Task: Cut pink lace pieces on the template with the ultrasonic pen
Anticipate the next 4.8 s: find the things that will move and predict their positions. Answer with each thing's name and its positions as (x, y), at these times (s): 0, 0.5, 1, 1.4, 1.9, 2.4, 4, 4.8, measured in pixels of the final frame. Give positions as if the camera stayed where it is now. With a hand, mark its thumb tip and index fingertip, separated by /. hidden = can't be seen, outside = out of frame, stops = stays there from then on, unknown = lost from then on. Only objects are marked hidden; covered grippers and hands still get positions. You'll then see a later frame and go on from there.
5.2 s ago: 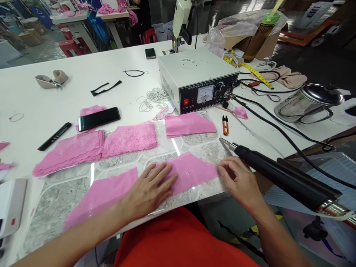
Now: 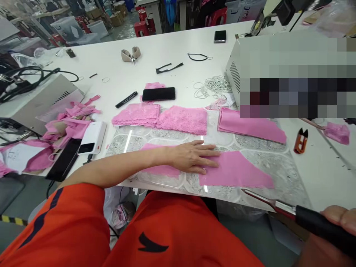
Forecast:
black ultrasonic pen with metal tip: hidden (299, 221) (300, 221) (296, 219) (295, 218) (295, 218) (239, 197) (224, 196)
left hand: (204, 174)/(217, 167) (205, 169)/(215, 167) (206, 168)/(214, 165) (206, 166)/(215, 163) (208, 166)/(214, 160) (208, 168)/(215, 161) (164, 173)/(173, 171) (158, 178)/(170, 177)

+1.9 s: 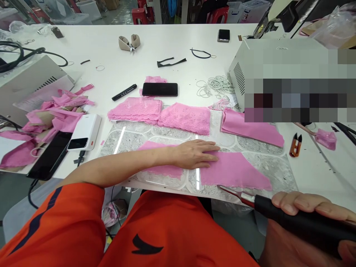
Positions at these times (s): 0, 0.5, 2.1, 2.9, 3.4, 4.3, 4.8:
black ultrasonic pen with metal tip: (299, 220) (300, 220) (248, 199) (237, 199) (235, 199) (231, 196) hidden
left hand: (210, 166)/(216, 161) (210, 169)/(216, 161) (166, 173)/(175, 171) (159, 178)/(172, 177) (155, 177)/(167, 176) (155, 176)/(168, 175) (133, 163)/(149, 163)
right hand: (348, 241)/(320, 213) (347, 244)/(318, 212) (282, 216)/(263, 194) (250, 205)/(237, 183) (247, 205)/(236, 184) (243, 204)/(232, 184) unknown

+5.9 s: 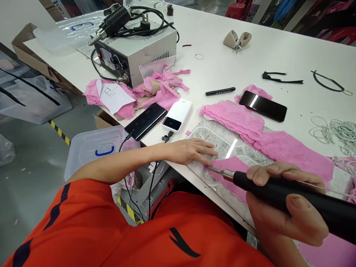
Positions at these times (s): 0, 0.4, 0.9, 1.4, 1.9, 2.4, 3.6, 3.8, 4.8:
black ultrasonic pen with metal tip: (289, 198) (286, 197) (286, 196) outside outside (355, 199) (313, 189) (315, 188) outside
right hand: (287, 197)/(288, 179) (283, 193)/(280, 177) (278, 191)/(279, 180) (355, 194)/outside (334, 180)/(338, 170) (332, 184)/(334, 174) (296, 175)/(297, 168) (295, 174)/(298, 168) outside

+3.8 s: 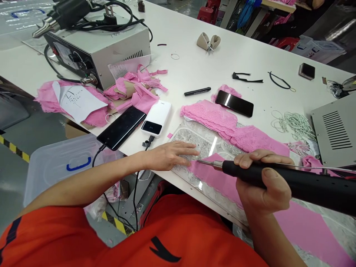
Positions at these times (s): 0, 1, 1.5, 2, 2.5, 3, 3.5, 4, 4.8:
black ultrasonic pen with metal tip: (280, 180) (346, 192) outside outside outside outside outside outside outside
left hand: (179, 158)/(188, 168) (180, 157)/(194, 165) (195, 166)/(205, 167) (193, 165)/(206, 168) (193, 164)/(207, 167) (194, 163)/(207, 167) (231, 176)/(236, 175) (250, 189)/(252, 180) (250, 188)/(254, 183)
right hand: (264, 169)/(266, 163) (320, 180)/(324, 170) (330, 184)/(333, 175) (314, 175)/(317, 172) (353, 199)/outside (347, 193)/(352, 187) outside outside outside

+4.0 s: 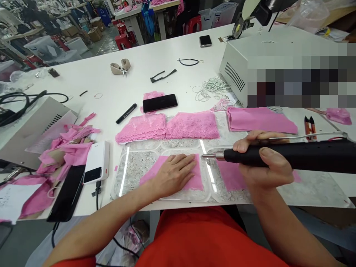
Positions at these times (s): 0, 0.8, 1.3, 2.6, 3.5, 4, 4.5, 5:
black ultrasonic pen with metal tip: (284, 156) (276, 155) (276, 155) (274, 161) (275, 176) (320, 155) (320, 143) (317, 142)
left hand: (194, 174)/(197, 163) (194, 173)/(199, 165) (194, 174)/(198, 165) (194, 184)/(199, 171) (196, 187)/(200, 172) (213, 188)/(217, 172) (223, 188)/(226, 172) (223, 188)/(226, 173)
right hand: (262, 152)/(261, 141) (252, 149)/(253, 139) (251, 149)/(252, 139) (259, 160)/(254, 151) (263, 176)/(257, 165) (314, 153)/(312, 138) (289, 140)/(288, 130) (286, 139)/(286, 134)

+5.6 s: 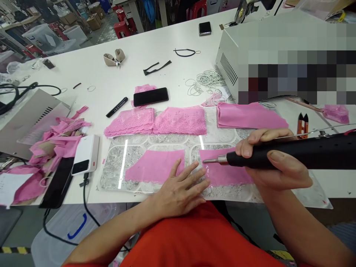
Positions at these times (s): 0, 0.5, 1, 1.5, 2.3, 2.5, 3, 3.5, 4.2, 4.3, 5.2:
black ultrasonic pen with metal tip: (286, 154) (286, 154) (288, 159) (320, 156) (315, 148) (349, 151) (347, 153) outside outside outside outside
left hand: (202, 199)/(209, 182) (197, 193)/(207, 181) (186, 179)/(205, 167) (198, 175)/(207, 163) (202, 172)/(205, 159) (200, 171)/(206, 158) (200, 171)/(205, 158) (201, 170)/(205, 158) (201, 169)/(208, 157) stops
right hand: (268, 154)/(265, 142) (269, 154)/(265, 145) (276, 162)/(266, 151) (309, 154)/(311, 140) (288, 143)/(291, 137) (329, 148)/(332, 136) (322, 148)/(323, 139) outside outside outside outside

